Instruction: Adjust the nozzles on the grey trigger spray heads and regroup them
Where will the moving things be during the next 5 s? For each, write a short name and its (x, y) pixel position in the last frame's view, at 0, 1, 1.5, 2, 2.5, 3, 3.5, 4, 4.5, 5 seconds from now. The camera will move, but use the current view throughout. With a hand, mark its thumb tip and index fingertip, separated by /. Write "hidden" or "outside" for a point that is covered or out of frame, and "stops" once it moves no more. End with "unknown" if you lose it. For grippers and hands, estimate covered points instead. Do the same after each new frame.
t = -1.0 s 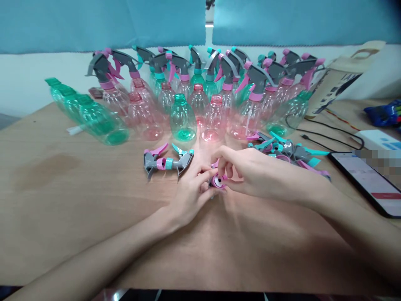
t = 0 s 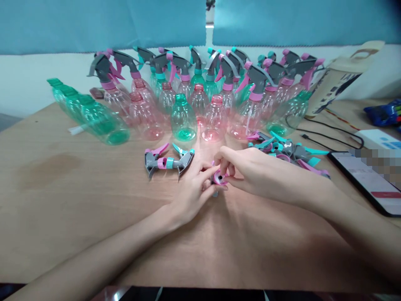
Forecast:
grey spray head with pink trigger and collar: (218, 181) (221, 180) (179, 187) (153, 198) (161, 196) (165, 183) stops
grey spray head with teal trigger and collar: hidden hidden hidden hidden hidden (260, 154) (265, 151) (239, 162) (229, 177) (220, 185)
left hand: (222, 186)/(227, 170) (226, 190)/(227, 173) (184, 197)/(182, 180) (156, 186)/(158, 172) (166, 194)/(167, 182) (213, 190)/(218, 186) (267, 164)/(270, 153) (244, 170)/(240, 164) (234, 188)/(237, 179) (226, 195)/(225, 182)
right hand: (228, 174)/(225, 175) (229, 164)/(225, 163) (225, 168)/(216, 164) (209, 183)/(206, 179) (245, 181)/(242, 176) (283, 166)/(285, 167) (278, 177)/(281, 146) (262, 166)/(262, 141) (264, 169)/(263, 148) (235, 185)/(229, 184)

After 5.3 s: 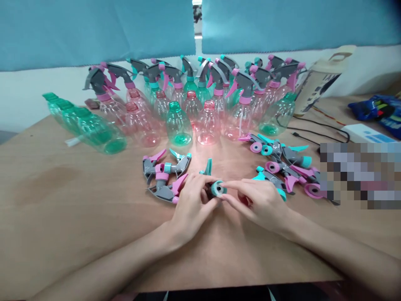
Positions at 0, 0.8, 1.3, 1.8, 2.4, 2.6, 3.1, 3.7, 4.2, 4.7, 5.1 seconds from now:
grey spray head with teal trigger and collar: (213, 186) (213, 187) (216, 190) (220, 192) (221, 193) (223, 193) (217, 188) (216, 186) (214, 183) (218, 188) (218, 189)
left hand: (220, 196)/(219, 186) (218, 196)/(219, 187) (219, 199)/(223, 189) (221, 202)/(229, 191) (221, 202)/(230, 193) (223, 203)/(231, 195) (218, 196)/(227, 185) (217, 196)/(225, 183) (218, 193)/(223, 182) (219, 198)/(227, 185) (218, 200)/(229, 187)
right hand: (225, 196)/(222, 187) (220, 210)/(218, 185) (222, 211)/(216, 190) (223, 213)/(224, 196) (222, 214)/(219, 194) (222, 214)/(217, 193) (222, 206)/(234, 203) (232, 180)/(232, 186) (233, 180)/(230, 189) (230, 183)/(242, 201) (236, 180)/(229, 181)

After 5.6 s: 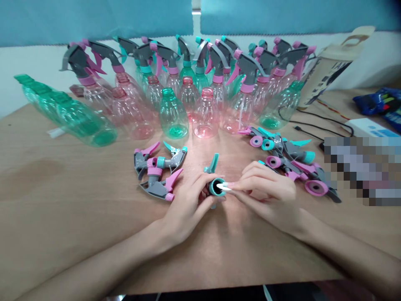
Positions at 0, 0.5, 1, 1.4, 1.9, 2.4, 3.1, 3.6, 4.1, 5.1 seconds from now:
grey spray head with teal trigger and collar: (214, 185) (216, 187) (217, 187) (217, 188) (215, 189) (215, 187) (217, 189) (218, 189) (219, 190) (220, 195)
left hand: (218, 196)/(224, 183) (215, 199)/(226, 185) (215, 200)/(227, 184) (216, 199)/(228, 182) (220, 200)/(230, 182) (218, 197)/(229, 181) (220, 199)/(230, 182) (223, 199)/(231, 181) (222, 200)/(229, 182) (228, 206)/(229, 194)
right hand: (234, 190)/(229, 193) (227, 179)/(235, 189) (233, 183)/(235, 180) (232, 194)/(230, 181) (230, 196)/(224, 178) (229, 194)/(228, 178) (230, 195)/(228, 198) (229, 196)/(232, 179) (230, 186)/(232, 180) (227, 195)/(226, 184)

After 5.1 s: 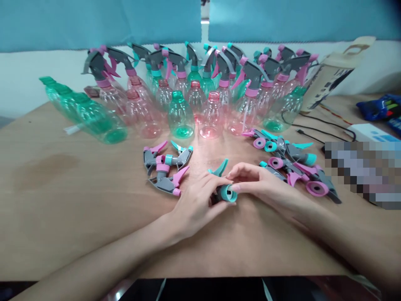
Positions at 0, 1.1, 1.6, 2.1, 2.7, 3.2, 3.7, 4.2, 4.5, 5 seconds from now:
grey spray head with teal trigger and collar: (224, 191) (132, 178) stops
grey spray head with teal trigger and collar: (274, 171) (274, 171) (275, 179) (239, 174) (210, 182) (207, 180) (214, 186) (216, 190) (217, 190) (216, 186)
left hand: (231, 201)/(232, 190) (189, 190)/(196, 183) (266, 181)/(292, 193) (252, 180)/(248, 167) (221, 181)/(220, 168) (216, 178)/(216, 166) (219, 183)/(225, 171) (223, 188)/(229, 178) (225, 190)/(231, 177) (227, 188)/(230, 177)
right hand: (231, 190)/(230, 180) (301, 187)/(293, 180) (312, 196)/(304, 187) (279, 183)/(274, 180) (227, 182)/(220, 178) (219, 197)/(211, 174) (222, 199)/(220, 180) (223, 203)/(222, 185) (225, 202)/(229, 199) (225, 191)/(226, 190)

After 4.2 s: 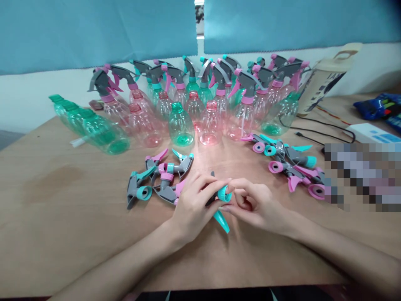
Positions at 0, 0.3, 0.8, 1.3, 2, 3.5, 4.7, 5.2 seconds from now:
grey spray head with teal trigger and collar: (218, 197) (220, 197) (219, 193) (216, 190) (218, 191) (220, 196) stops
left hand: (225, 195)/(230, 184) (227, 196)/(233, 184) (229, 195)/(231, 184) (228, 194)/(226, 180) (228, 196)/(228, 181) (230, 199)/(230, 183) (235, 206)/(233, 189) (231, 203)/(231, 187)
right hand: (226, 210)/(223, 192) (228, 209)/(231, 206) (227, 198)/(229, 197) (230, 188)/(232, 185) (233, 186)/(237, 204) (238, 196)/(231, 192) (236, 199)/(230, 193) (232, 201)/(228, 197)

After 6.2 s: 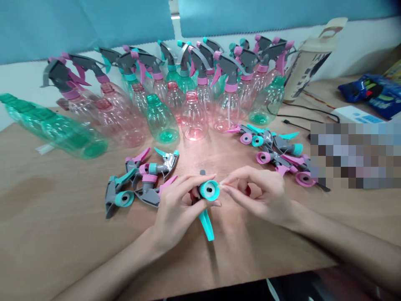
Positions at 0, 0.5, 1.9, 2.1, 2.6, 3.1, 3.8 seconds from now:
grey spray head with teal trigger and collar: (206, 194) (205, 198) (173, 177) (173, 177) (198, 167) (184, 169) (183, 165)
left hand: (217, 199)/(216, 179) (211, 197)/(217, 186) (145, 158)/(135, 164) (170, 171)/(165, 167) (201, 177)/(196, 166) (189, 174)/(175, 172) (253, 142)/(255, 134)
right hand: (226, 191)/(223, 186) (220, 199)/(215, 193) (220, 181)/(222, 179) (228, 181)/(228, 178) (205, 208)/(203, 175) (188, 190)/(189, 160) (258, 157)/(257, 129)

